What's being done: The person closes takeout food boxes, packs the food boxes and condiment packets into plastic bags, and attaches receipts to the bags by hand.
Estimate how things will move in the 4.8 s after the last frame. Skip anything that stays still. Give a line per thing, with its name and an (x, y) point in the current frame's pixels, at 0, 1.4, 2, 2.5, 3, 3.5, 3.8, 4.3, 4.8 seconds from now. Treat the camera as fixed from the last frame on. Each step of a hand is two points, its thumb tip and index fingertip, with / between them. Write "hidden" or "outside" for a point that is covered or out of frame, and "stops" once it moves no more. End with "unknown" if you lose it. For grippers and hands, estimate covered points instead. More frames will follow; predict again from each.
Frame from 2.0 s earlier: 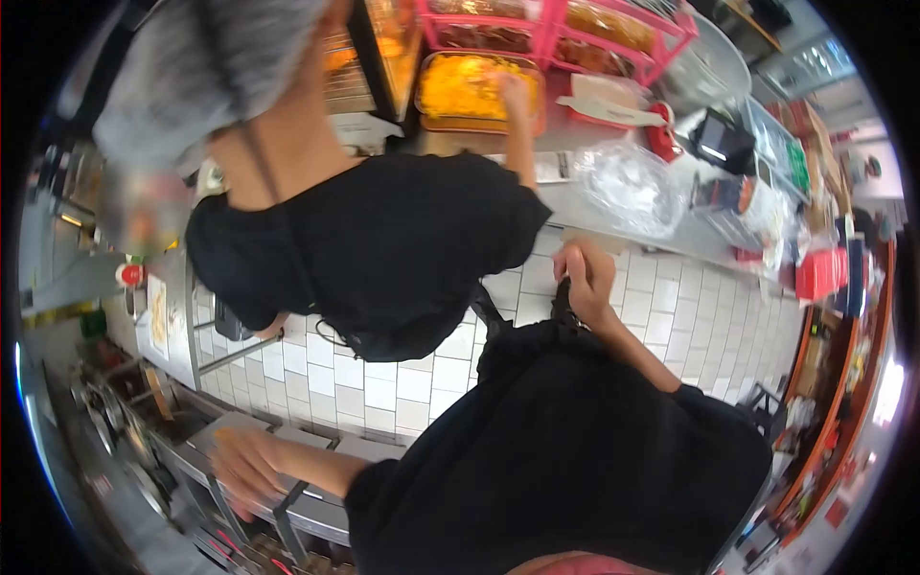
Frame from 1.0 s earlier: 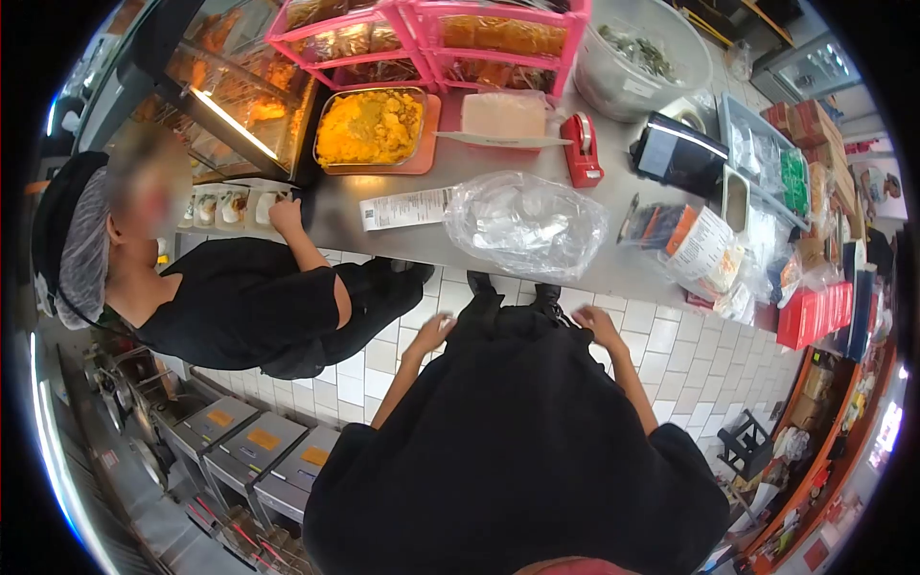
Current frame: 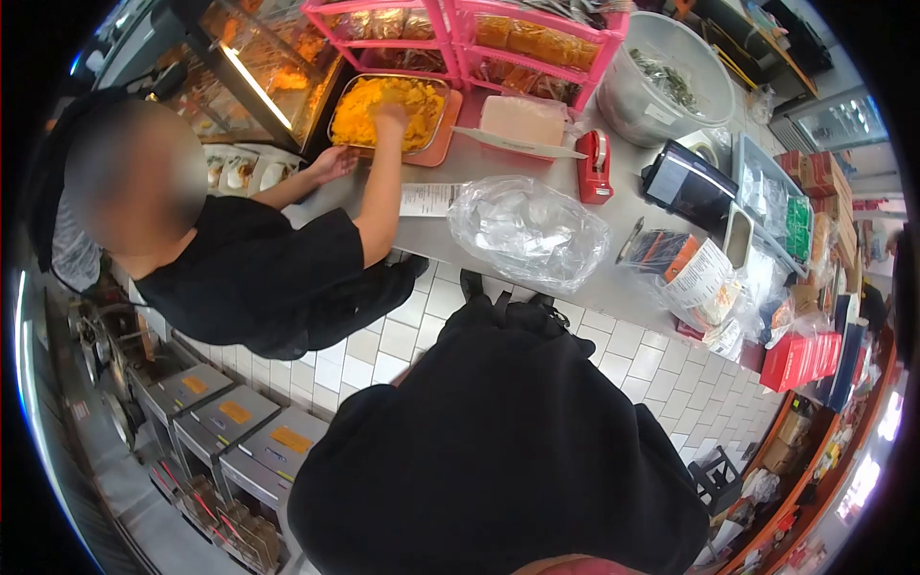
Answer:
orange takeout box: (273, 174) (274, 179) (315, 188) (341, 176) (340, 193) (333, 188) (349, 190) (353, 197) (359, 197)
white paper receipt: (428, 200) (428, 200) (415, 197) (435, 182) stops
left hand: (447, 345)/(446, 342) (273, 189)/(267, 197) (350, 212)/(352, 212) (302, 165)/(307, 158) (296, 176)/(301, 171) (281, 199)/(281, 184) (349, 187)/(345, 176) (314, 182)/(317, 174) (311, 185)/(325, 195)
right hand: (589, 329)/(582, 328) (360, 269)/(357, 263) (417, 225)/(420, 209) (358, 179)/(384, 156) (373, 128)/(385, 115) (376, 163)/(390, 153) (382, 157)/(395, 146) (368, 156)/(381, 147) (375, 163)/(394, 170)

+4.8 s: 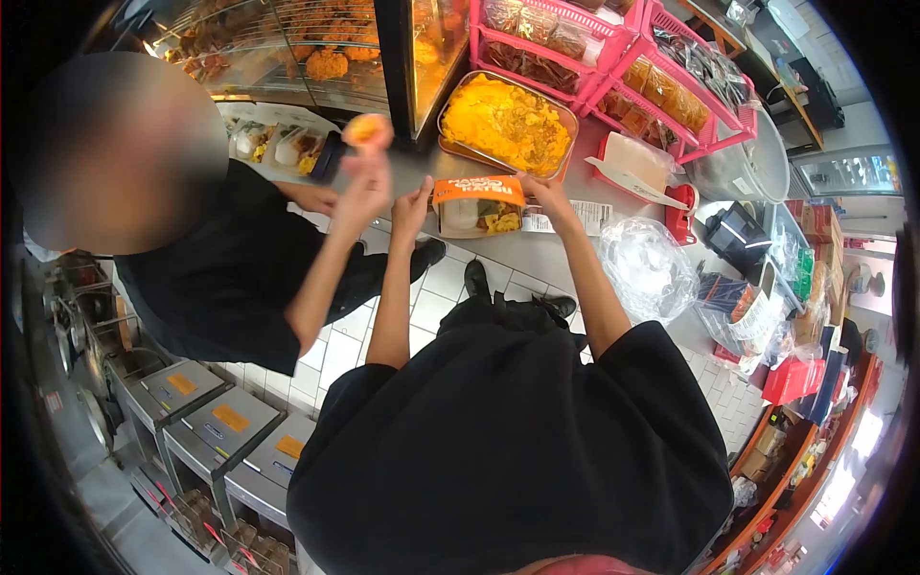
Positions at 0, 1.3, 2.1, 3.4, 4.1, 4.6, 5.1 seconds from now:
orange takeout box: (479, 206) (492, 209) (500, 217) (480, 214) (485, 214) (482, 214) (652, 266)
left hand: (428, 181)/(432, 195) (546, 133)/(537, 136) (512, 237)/(520, 203) (503, 229)/(486, 188) (507, 232)/(501, 192) (501, 231)/(482, 182) (631, 278)/(644, 232)
right hand: (518, 176)/(521, 185) (508, 237)/(497, 210) (531, 243)/(522, 220) (690, 243)/(687, 243) (501, 225)/(518, 220) (516, 233)/(525, 232) (668, 270)/(665, 261)

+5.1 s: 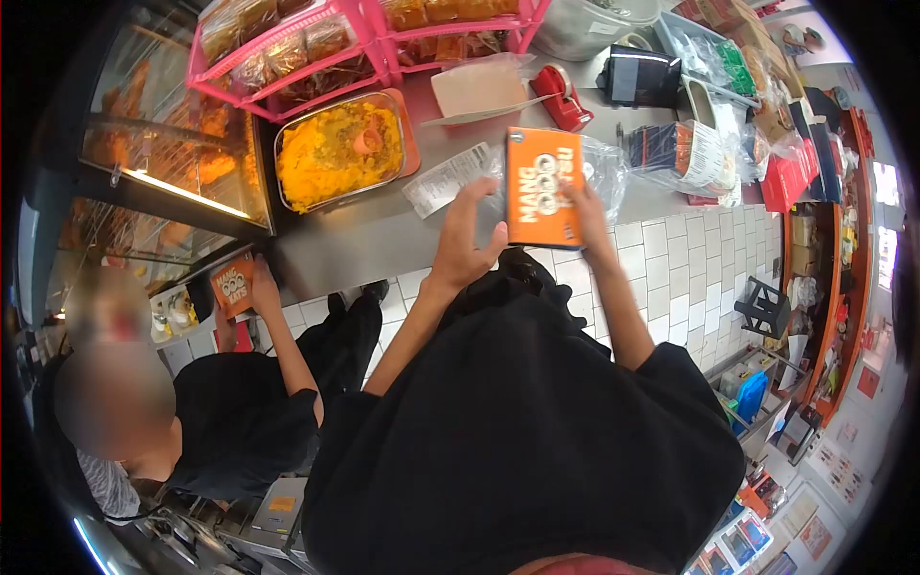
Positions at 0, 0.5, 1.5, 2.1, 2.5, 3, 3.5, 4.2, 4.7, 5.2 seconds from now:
clear plastic bag: (601, 175) (544, 173) (547, 182) (547, 182) (547, 182) (547, 182) (547, 182) (547, 182) (562, 178) (555, 183)
orange takeout box: (545, 188) (575, 171) stops
orange takeout box: (234, 285) (234, 285) (234, 285) (482, 183) (468, 197) (463, 212) (485, 253) (538, 183) (524, 177) (526, 178)
orange takeout box: (178, 309) (178, 309) (178, 309) (178, 309) (178, 309) (178, 309) (178, 309) (178, 309) (178, 309) (424, 194)
left hand: (511, 234)/(495, 179) (524, 214)/(530, 210) (475, 249)/(469, 228) (481, 229)/(458, 196) (481, 220)/(459, 202) (471, 243)/(434, 215) (482, 272)/(439, 236) (487, 161)/(482, 148) (496, 181)/(486, 173) (451, 217)/(437, 176)
right hand: (561, 185)/(557, 172) (580, 185)/(588, 161) (576, 107)/(577, 113) (590, 122)/(590, 120) (492, 225)/(511, 224) (479, 229)/(496, 228) (494, 252)/(524, 200) (580, 180)/(565, 184) (546, 190)/(552, 190) (562, 193)/(575, 182)

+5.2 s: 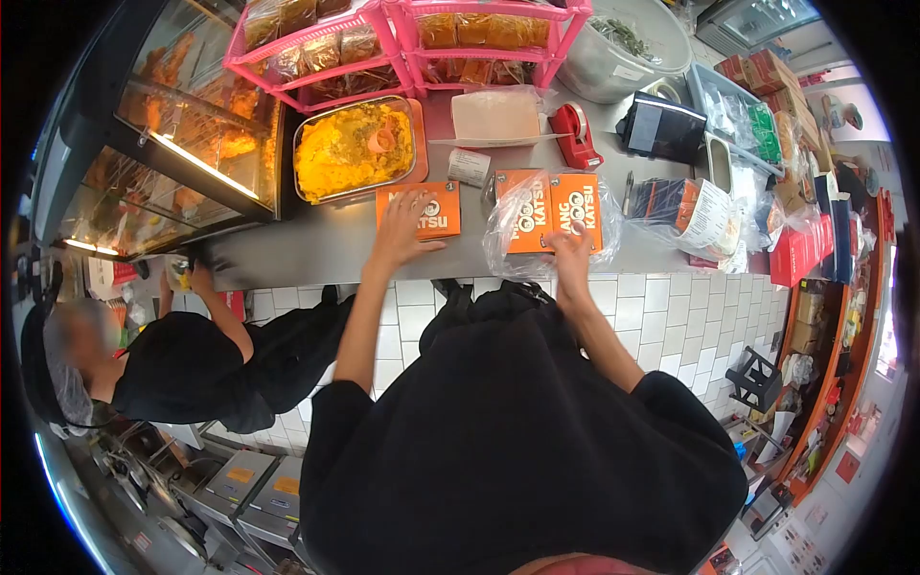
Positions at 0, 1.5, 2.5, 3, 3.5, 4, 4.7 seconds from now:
orange takeout box: (418, 210) (426, 231) (437, 226) (434, 221) (430, 221) (507, 213) (597, 220)
orange takeout box: (178, 272) (178, 272) (178, 272) (178, 272) (178, 272) (178, 272) (385, 227)
left hand: (440, 236)/(433, 195) (443, 243)/(408, 215) (466, 249)/(428, 208) (464, 249)/(429, 208) (456, 248)/(423, 208) (436, 246)/(415, 207) (389, 263)/(387, 226)
right hand: (550, 232)/(568, 223) (452, 237)/(464, 219) (456, 236)/(466, 229) (457, 229)/(466, 233) (459, 232)/(470, 221) (537, 185)/(540, 168) (568, 252)/(610, 212)

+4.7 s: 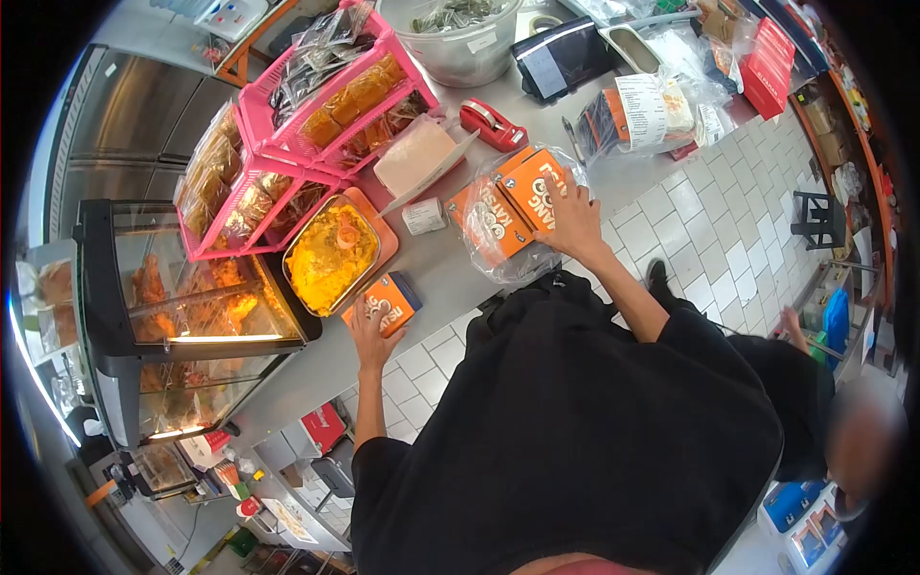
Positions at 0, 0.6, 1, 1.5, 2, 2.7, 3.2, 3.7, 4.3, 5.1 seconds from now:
clear plastic bag: (510, 230) (510, 230) (510, 230) (510, 230) (510, 230) (486, 249) (457, 218) (448, 221) (497, 209) (490, 209)
orange takeout box: (382, 306) (420, 281) (419, 283) (418, 288) (417, 290) (525, 248) (498, 242) (489, 229) (484, 216) (485, 208)
left hand: (406, 330)/(386, 304) (448, 283)/(402, 271) (450, 281)/(402, 270) (445, 286)/(397, 274) (438, 282)/(392, 276) (477, 214)/(457, 214) (461, 236)/(449, 229) (437, 231)/(444, 233) (449, 219)/(434, 211) (485, 262)/(478, 264)
right hand: (538, 235)/(550, 174) (504, 132)/(508, 133) (531, 115)/(538, 117) (445, 281)/(450, 266) (443, 274)/(447, 265) (570, 270)/(557, 229) (528, 235)/(523, 224) (515, 236)/(515, 223) (518, 241)/(521, 235) (525, 249)/(505, 202)

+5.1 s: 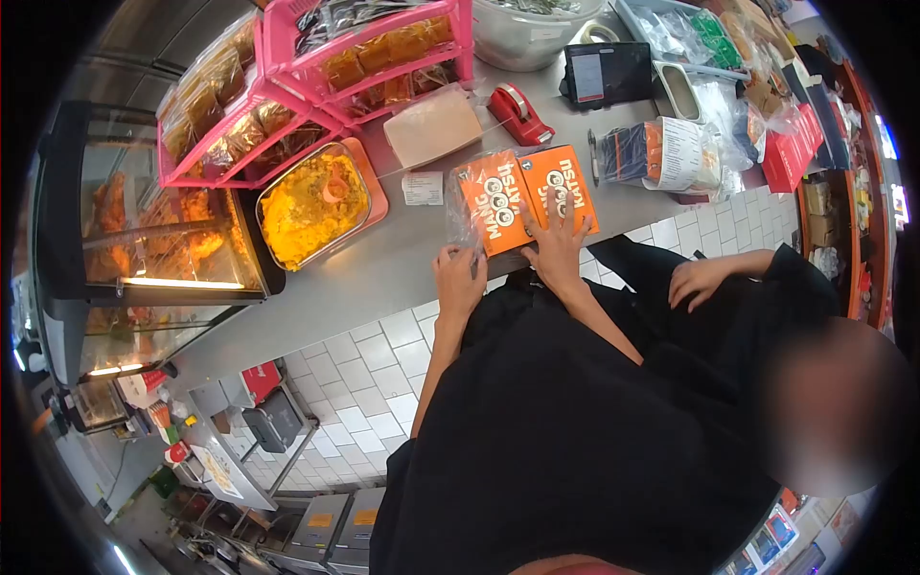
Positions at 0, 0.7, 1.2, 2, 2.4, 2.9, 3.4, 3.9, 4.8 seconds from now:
clear plastic bag: (503, 204) (523, 211) (549, 218) (547, 226) (540, 204) (498, 209) (532, 203) (582, 217) (502, 152)
orange takeout box: (559, 191) (545, 192) (569, 204) (570, 245) (570, 205) (570, 205) (570, 205) (570, 205) (555, 183)
orange takeout box: (497, 203) (497, 203) (525, 221) (579, 243) (634, 297) (634, 297) (634, 297) (634, 297) (583, 185)
left hand: (484, 256)/(475, 256) (543, 264)/(540, 249) (504, 255)/(511, 259) (544, 270)/(480, 205) (530, 230)/(503, 177) (433, 236)/(445, 218) (513, 208)/(499, 202) (558, 245)/(495, 172) (511, 100)/(479, 84)
right hand: (525, 252)/(522, 202) (581, 178)/(573, 192) (626, 207)/(632, 212) (570, 204)/(557, 223) (464, 234)/(478, 215) (604, 164)/(582, 160) (544, 254)/(534, 191) (553, 216)/(543, 218) (621, 89)/(595, 116)

